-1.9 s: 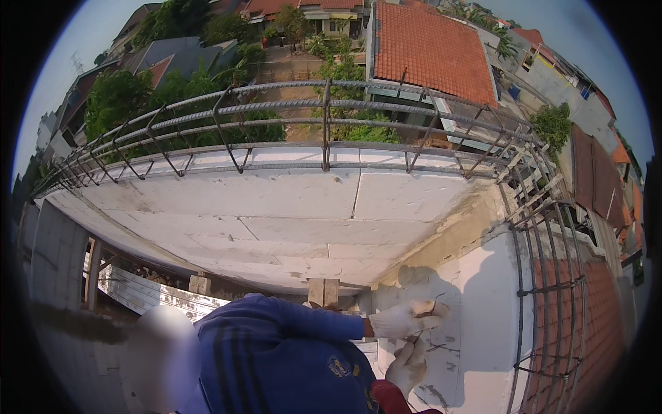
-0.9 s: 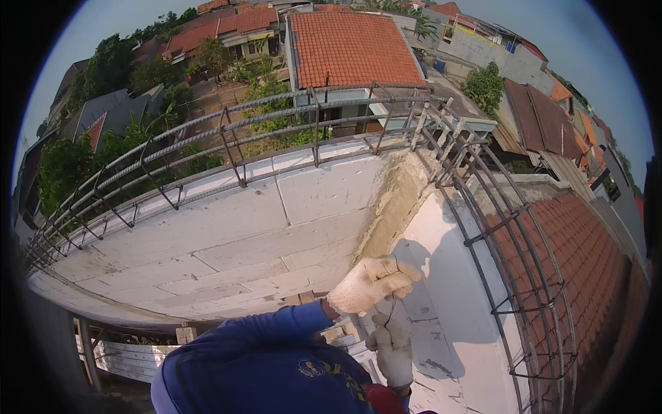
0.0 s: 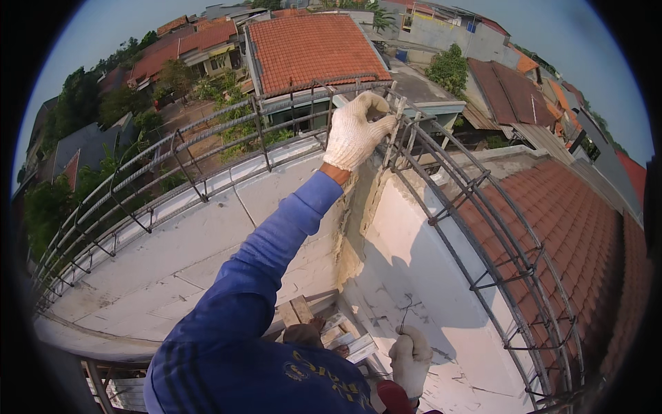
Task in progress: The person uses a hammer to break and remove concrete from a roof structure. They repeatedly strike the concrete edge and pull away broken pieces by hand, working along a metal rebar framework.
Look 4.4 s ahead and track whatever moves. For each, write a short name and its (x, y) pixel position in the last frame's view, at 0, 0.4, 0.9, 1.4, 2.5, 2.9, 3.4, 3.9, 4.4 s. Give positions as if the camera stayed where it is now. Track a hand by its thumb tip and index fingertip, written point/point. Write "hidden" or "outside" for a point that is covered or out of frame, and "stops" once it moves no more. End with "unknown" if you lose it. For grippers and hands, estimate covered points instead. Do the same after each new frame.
thin metal tie wire: (405, 315) (477, 306) (531, 100) (471, 83) hidden hidden hidden hidden hidden
left hand: (390, 118)/(385, 111) (397, 128)/(395, 127) (396, 129)/(416, 106) (399, 132)/(405, 127) (377, 164)/(381, 156) (374, 165)/(378, 158) (377, 165)/(378, 163) (377, 164)/(376, 161) (378, 160)/(377, 156)
right hand: (406, 336)/(398, 331) (467, 329)/(470, 315) (540, 145)/(547, 121) (490, 90)/(483, 84) (447, 156)/(438, 153) (431, 161)/(424, 161) (423, 140)/(424, 139) (420, 157)/(419, 153) (418, 157)/(413, 151)

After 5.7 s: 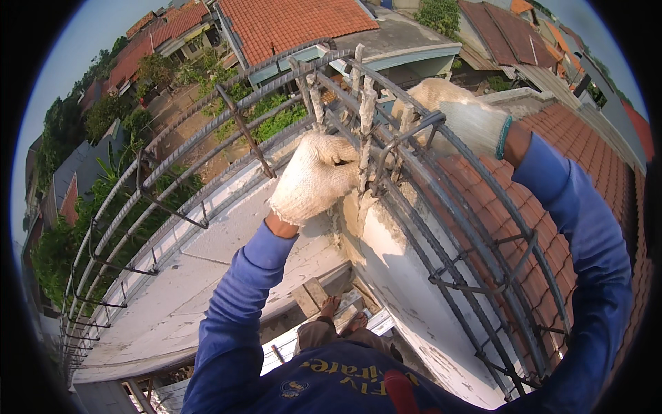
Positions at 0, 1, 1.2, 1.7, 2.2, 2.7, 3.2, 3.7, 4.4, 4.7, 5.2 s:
left hand: (362, 172)/(363, 168) (373, 152)/(366, 145) (375, 154)/(369, 145) (374, 148)/(373, 128) (372, 149)/(373, 138) (361, 152)/(363, 136) (369, 157)/(363, 156) (366, 160)/(357, 160) (372, 156)/(376, 140) (368, 160)/(364, 138) (411, 246)/(414, 205)
right hand: (419, 130)/(414, 129) (412, 108)/(409, 107) (414, 106)/(413, 109) (417, 102)/(411, 91) (426, 99)/(419, 104) (433, 143)/(420, 128) (426, 95)/(420, 102) (404, 83)/(401, 90) (417, 83)/(408, 89) (425, 88)/(418, 96) (410, 102)/(410, 103)

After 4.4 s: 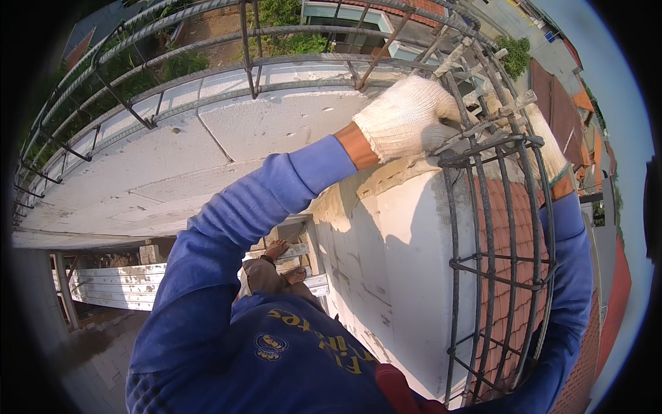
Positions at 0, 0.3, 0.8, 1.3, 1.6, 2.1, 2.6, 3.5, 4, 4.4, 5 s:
left hand: (443, 130)/(451, 120) (447, 132)/(453, 112) (442, 225)/(459, 192) (434, 246)/(457, 217) (414, 234)/(440, 217) (424, 292)/(447, 229) (409, 246)/(448, 221) (439, 241)/(453, 233) (452, 209)/(455, 224) (450, 200)/(468, 211) (423, 138)/(433, 120)
right hand: (507, 102)/(494, 100) (508, 109)/(495, 111) (498, 112)/(490, 111) (481, 107)/(468, 94) (480, 118)/(470, 103) (477, 129)/(465, 110) (475, 124)/(462, 109) (475, 135)/(470, 109) (479, 137)/(473, 136) (481, 167)/(472, 158) (488, 160)/(480, 149)

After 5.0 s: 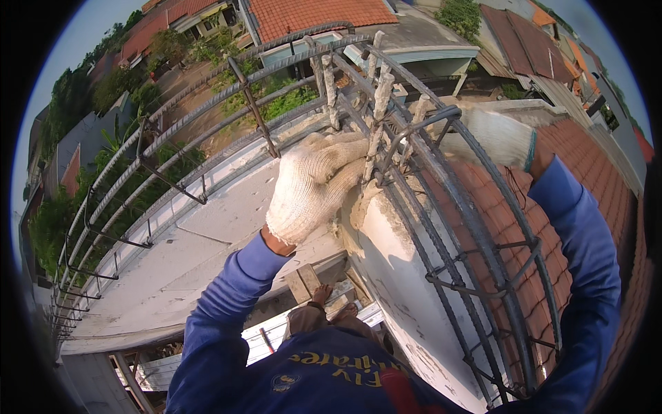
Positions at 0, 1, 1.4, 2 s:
left hand: (358, 166)/(359, 145) (375, 152)/(384, 128) (362, 161)/(374, 144) (390, 185)/(377, 159)
right hand: (441, 149)/(435, 139) (471, 148)/(447, 125) (456, 146)/(428, 126) (436, 141)/(435, 138)

